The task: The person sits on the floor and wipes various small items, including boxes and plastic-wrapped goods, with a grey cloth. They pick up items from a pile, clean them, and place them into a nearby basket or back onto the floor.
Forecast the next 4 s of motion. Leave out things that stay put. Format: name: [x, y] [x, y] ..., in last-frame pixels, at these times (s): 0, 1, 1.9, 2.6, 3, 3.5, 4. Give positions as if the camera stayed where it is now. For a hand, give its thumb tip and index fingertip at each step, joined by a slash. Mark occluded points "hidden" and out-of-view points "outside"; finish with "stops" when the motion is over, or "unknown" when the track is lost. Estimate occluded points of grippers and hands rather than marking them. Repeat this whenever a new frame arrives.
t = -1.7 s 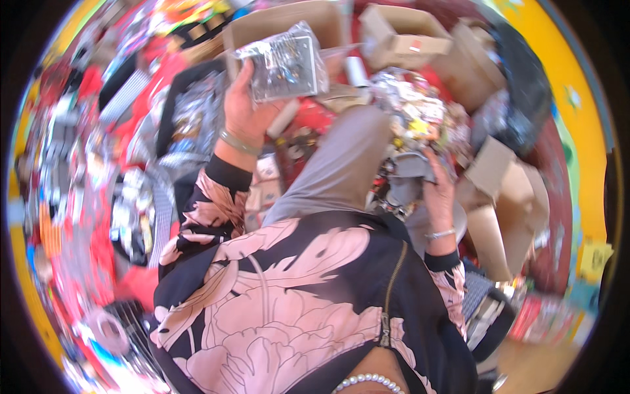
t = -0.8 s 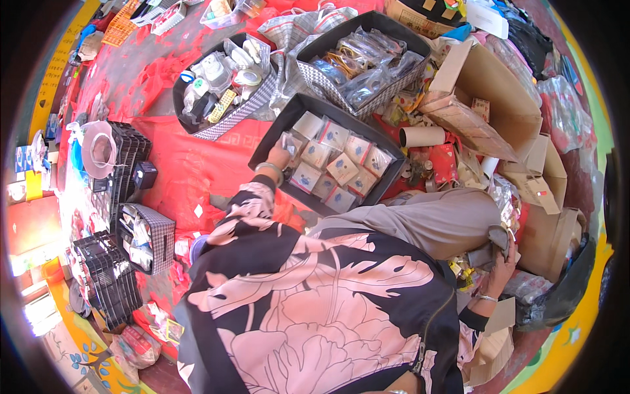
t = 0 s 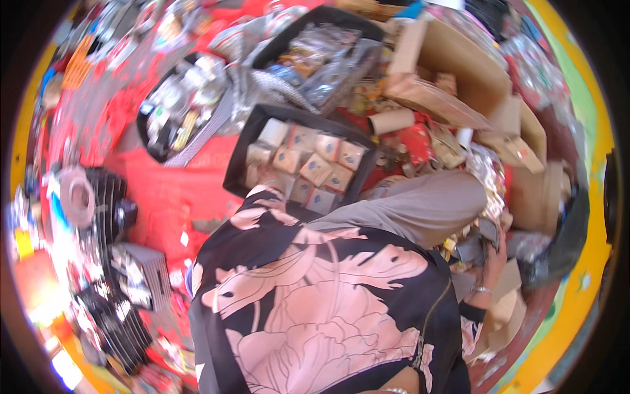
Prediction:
wall switch in clear plastic bag: hidden [440, 248] [373, 231] [466, 244] [504, 245] [471, 249] hidden
grey cloth: [478, 241] [506, 289] [500, 294] [508, 282] [523, 303] [494, 251] [494, 250]
left hand: [275, 173]/[268, 163] [493, 206]/[491, 202] [384, 224]/[383, 220] [476, 232]/[476, 233] [509, 217]/[514, 234] [476, 266]/[487, 260] [465, 247]/[474, 244]
right hand: [486, 247]/[495, 229] [513, 303]/[516, 293] [511, 304]/[514, 292] [515, 298]/[520, 285] [522, 321]/[532, 303] [497, 253]/[508, 249] [489, 244]/[504, 237]

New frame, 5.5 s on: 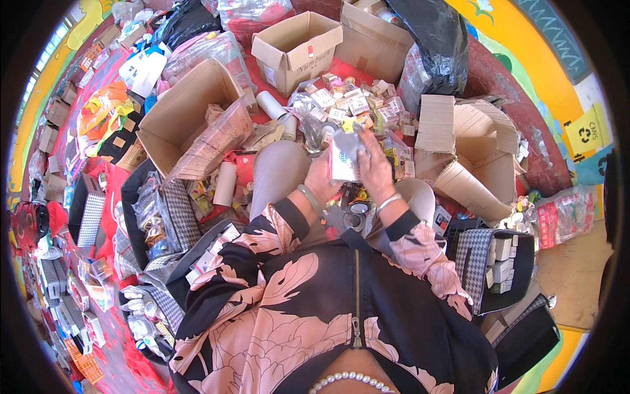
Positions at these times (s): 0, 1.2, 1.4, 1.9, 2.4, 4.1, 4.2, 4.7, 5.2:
wall switch in clear plastic bag: [344, 160] [347, 158] [346, 162] [351, 173] [345, 192] [363, 162] [357, 172] [344, 186] [365, 167]
grey cloth: [352, 144] [415, 150] [408, 154] [392, 126] [355, 173] [380, 181] [395, 166] [361, 170] [383, 172]
left hand: [352, 163]/[356, 149] [349, 168]/[349, 147] [327, 153]/[356, 140] [341, 147]/[362, 150] [348, 161]/[362, 156] [364, 173]/[372, 161] [354, 176]/[361, 163] [353, 183]/[350, 171] [371, 181]/[376, 176]
right hand: [356, 154]/[360, 133] [435, 123]/[427, 120] [420, 130]/[423, 127] [411, 129]/[402, 104] [362, 178]/[361, 150] [403, 145]/[392, 155] [425, 145]/[408, 139] [355, 179]/[356, 164] [391, 150]/[388, 157]

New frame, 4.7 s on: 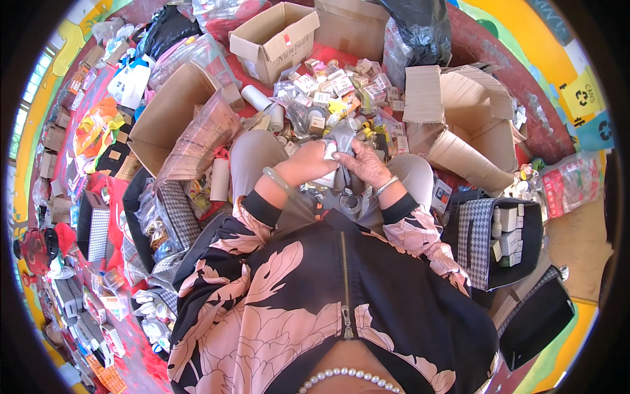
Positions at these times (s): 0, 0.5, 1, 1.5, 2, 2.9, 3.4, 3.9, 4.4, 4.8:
wall switch in clear plastic bag: [328, 165] [347, 144] [333, 145] [332, 176] [334, 147] [320, 141] [321, 139] [336, 151] [325, 174] [336, 168]
grey cloth: [344, 148] [368, 147] [378, 143] [351, 154] [358, 163] [383, 159] [355, 155] [386, 142] [350, 163] [363, 162]
left hand: [337, 162]/[334, 150] [354, 157]/[361, 153] [331, 150]/[338, 144] [334, 171]/[333, 161] [345, 154]/[348, 147] [316, 143]/[326, 142] [326, 142]/[333, 139] [333, 161]/[338, 146] [329, 182]/[322, 172] [335, 159]/[338, 150]
right hand: [338, 157]/[338, 142] [372, 124]/[372, 132] [413, 116]/[387, 115] [344, 160]/[340, 153] [359, 131]/[360, 133] [405, 120]/[384, 118] [350, 146]/[349, 143] [399, 128]/[378, 119] [345, 164]/[339, 145] [352, 142]/[355, 139]

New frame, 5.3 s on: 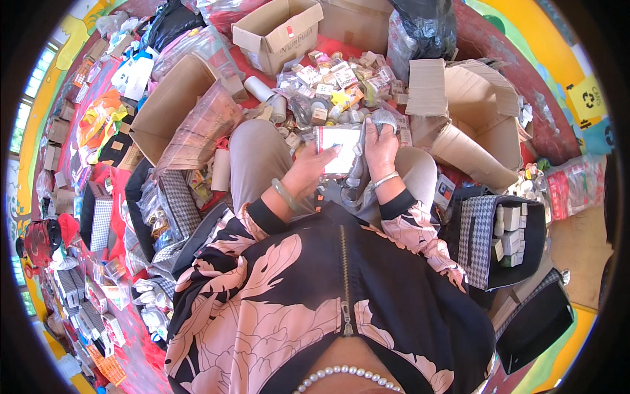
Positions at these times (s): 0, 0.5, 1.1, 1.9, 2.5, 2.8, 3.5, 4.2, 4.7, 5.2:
wall switch in clear plastic bag: [340, 150] [337, 146] [332, 120] [336, 131] [331, 141] [328, 146] [339, 132] [319, 136] [319, 164] [328, 154]
grey cloth: [370, 143] [369, 148] [359, 147] [367, 141] [340, 120] [352, 107] [361, 145] [373, 128] [335, 131] [354, 138]
left hand: [338, 148]/[343, 142] [327, 141]/[330, 134] [331, 124]/[334, 112] [331, 129]/[336, 119] [318, 119]/[331, 107] [317, 120]/[337, 112] [308, 116]/[332, 115] [317, 120]/[333, 108] [336, 151]/[346, 138] [319, 127]/[342, 118]
right hand: [366, 121]/[375, 124] [380, 116]/[384, 120] [360, 124]/[358, 116] [369, 119]/[368, 118] [324, 158]/[327, 132] [335, 128]/[344, 110] [365, 120]/[354, 120] [374, 158]/[361, 133] [326, 135]/[330, 135] [352, 143]/[344, 143]

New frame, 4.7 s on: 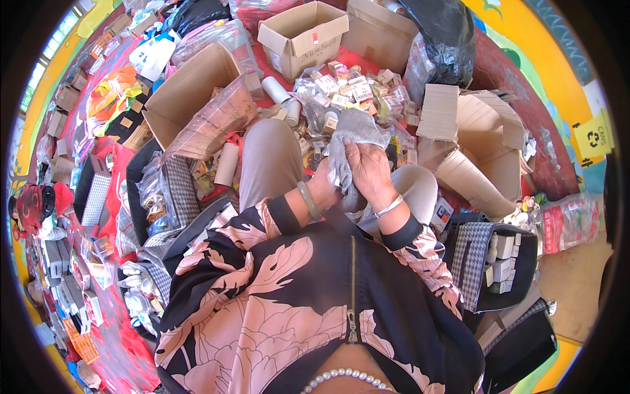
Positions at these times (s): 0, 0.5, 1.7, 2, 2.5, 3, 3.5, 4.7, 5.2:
wall switch in clear plastic bag: [334, 171] [344, 162] [328, 154] [323, 155] [342, 150] [302, 151] [306, 149] [349, 166] [341, 144]
grey cloth: [354, 141] [371, 151] [421, 149] [354, 150] [374, 149] [331, 151] [381, 144] [380, 149] [407, 163]
left hand: [352, 161]/[363, 150] [340, 135]/[362, 130] [317, 117]/[356, 121] [339, 138]/[355, 130] [326, 134]/[349, 127] [306, 128]/[333, 117] [288, 115]/[327, 106] [337, 142]/[353, 146] [307, 125]/[328, 119]
right hand: [346, 143]/[349, 145] [370, 155]/[361, 154] [447, 146]/[426, 129] [337, 173]/[337, 149] [394, 142]/[376, 128] [323, 173]/[321, 152] [406, 140]/[381, 117] [374, 151]/[371, 135] [430, 137]/[413, 128]

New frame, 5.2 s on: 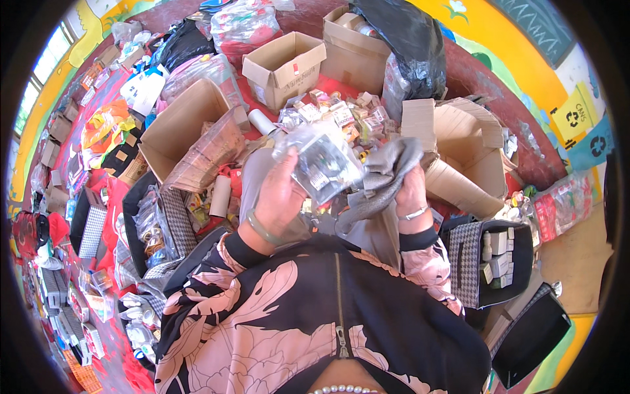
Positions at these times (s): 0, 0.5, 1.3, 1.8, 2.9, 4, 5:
wall switch in clear plastic bag: [323, 164] [344, 165] [320, 157] [328, 180] [337, 173] [210, 207] [194, 290]
grey cloth: [387, 175] [368, 191] [381, 166] [365, 166] [378, 169] [355, 162] [325, 160]
left hand: [291, 151]/[309, 144] [307, 161]/[330, 155] [289, 145]/[309, 137] [309, 157]/[322, 155] [317, 172]/[327, 164] [201, 224]/[203, 215] [195, 296]/[186, 294]
right hand: [404, 148]/[388, 143] [382, 151]/[363, 146] [393, 156]/[375, 142] [358, 158]/[349, 163] [372, 159]/[369, 144] [370, 129]/[358, 129] [324, 124]/[317, 131]

